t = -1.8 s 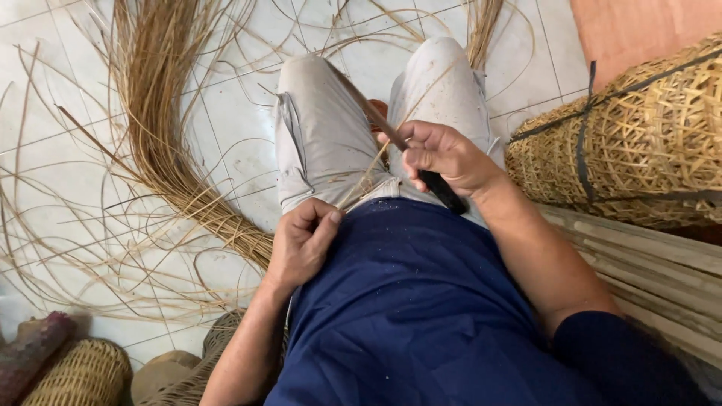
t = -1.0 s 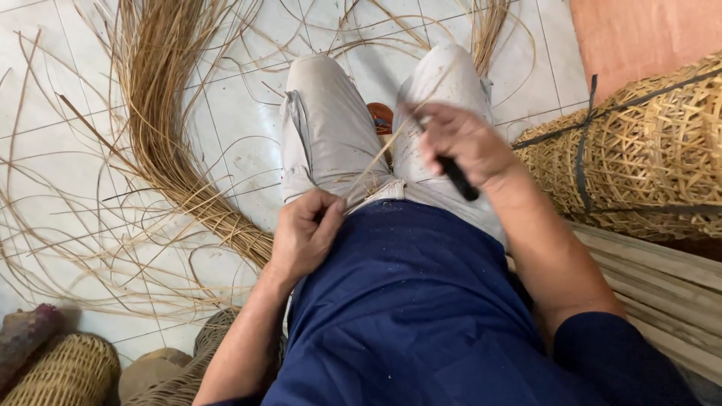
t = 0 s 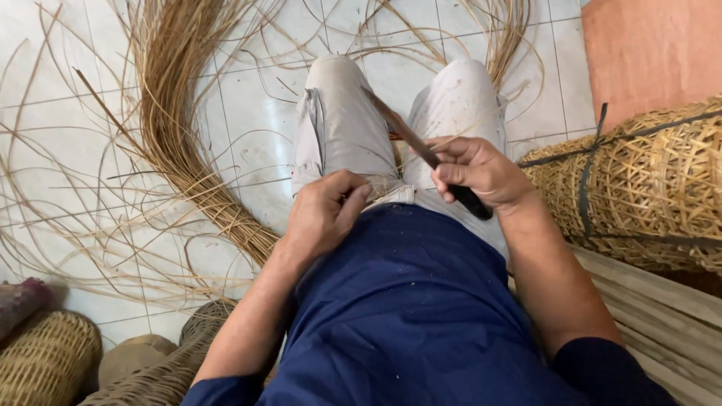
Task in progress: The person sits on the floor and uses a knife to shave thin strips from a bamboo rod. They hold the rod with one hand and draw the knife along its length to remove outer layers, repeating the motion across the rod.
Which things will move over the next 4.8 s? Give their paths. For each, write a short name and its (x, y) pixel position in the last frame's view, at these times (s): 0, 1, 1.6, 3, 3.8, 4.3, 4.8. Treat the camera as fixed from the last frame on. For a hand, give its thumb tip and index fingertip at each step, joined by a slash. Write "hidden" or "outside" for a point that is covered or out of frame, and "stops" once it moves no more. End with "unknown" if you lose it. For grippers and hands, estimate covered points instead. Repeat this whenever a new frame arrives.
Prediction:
black-handled knife: (424, 152) (393, 184) (429, 163) (477, 165) (427, 231) (451, 196) (408, 181)
thin bamboo strip: (406, 164) (424, 150) (421, 145) (345, 140) (402, 203) (413, 185) (446, 156)
left hand: (368, 188)/(367, 186) (373, 194)/(372, 205) (366, 194)/(367, 201) (310, 213)/(316, 217) (313, 158)/(321, 131) (358, 206)/(358, 202) (381, 202)/(379, 195)
right hand: (437, 175)/(423, 150) (408, 200)/(385, 174) (432, 172)/(417, 144) (460, 164)/(448, 121) (445, 249)/(425, 241) (476, 212)/(447, 194) (424, 209)/(405, 162)

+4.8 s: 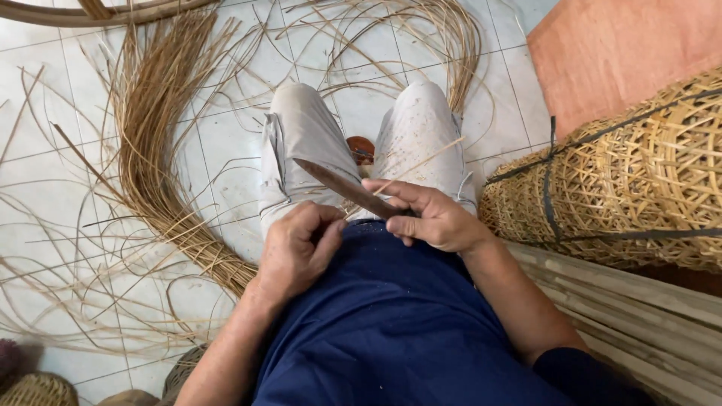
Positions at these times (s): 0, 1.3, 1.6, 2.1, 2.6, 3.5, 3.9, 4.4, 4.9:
black-handled knife: (368, 201) (454, 171) (534, 164) (520, 157) (461, 150) (449, 128) (369, 200) (355, 197) (353, 194)
thin bamboo strip: (400, 175) (404, 188) (412, 203) (432, 191) (408, 187) (383, 196) (391, 196) (383, 188) (376, 187)
left hand: (345, 223)/(343, 217) (359, 212)/(356, 208) (349, 226)/(361, 232) (358, 239)/(365, 226) (372, 217)/(380, 204) (336, 234)/(341, 233) (351, 228)/(353, 226) (377, 208)/(381, 209) (365, 209)/(361, 212)
right hand: (385, 225)/(364, 183) (419, 192)/(427, 175) (462, 199)/(479, 185) (477, 183)/(490, 155) (422, 183)/(426, 167) (444, 160)/(436, 118) (384, 222)/(366, 190) (373, 218)/(354, 180) (369, 216)/(355, 179)

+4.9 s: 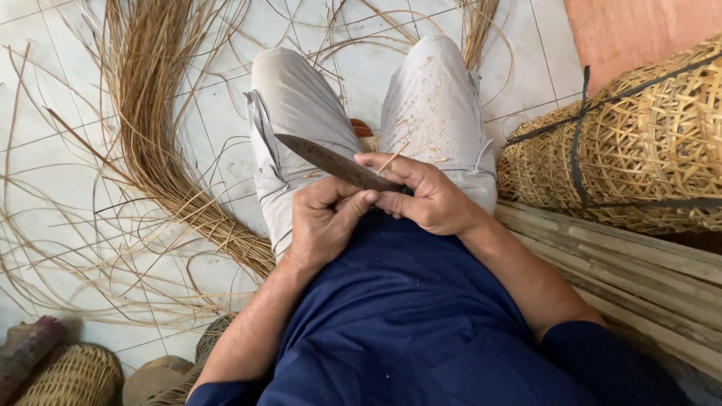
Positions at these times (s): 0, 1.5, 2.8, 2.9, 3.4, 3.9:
black-handled knife: (359, 176) (355, 178) (350, 197) (350, 190) (355, 181) (348, 192)
thin bamboo strip: (384, 167) (371, 176) (370, 180) (374, 181) (374, 174) (372, 182)
left hand: (372, 192)/(368, 195) (366, 191)/(365, 196) (371, 189)/(380, 183) (367, 190)/(380, 193) (371, 193)/(371, 199) (366, 205)/(385, 188)
right hand: (377, 199)/(360, 159) (374, 200)/(376, 123) (374, 212)/(358, 146) (374, 210)/(350, 167) (372, 202)/(352, 168) (370, 211)/(347, 165)

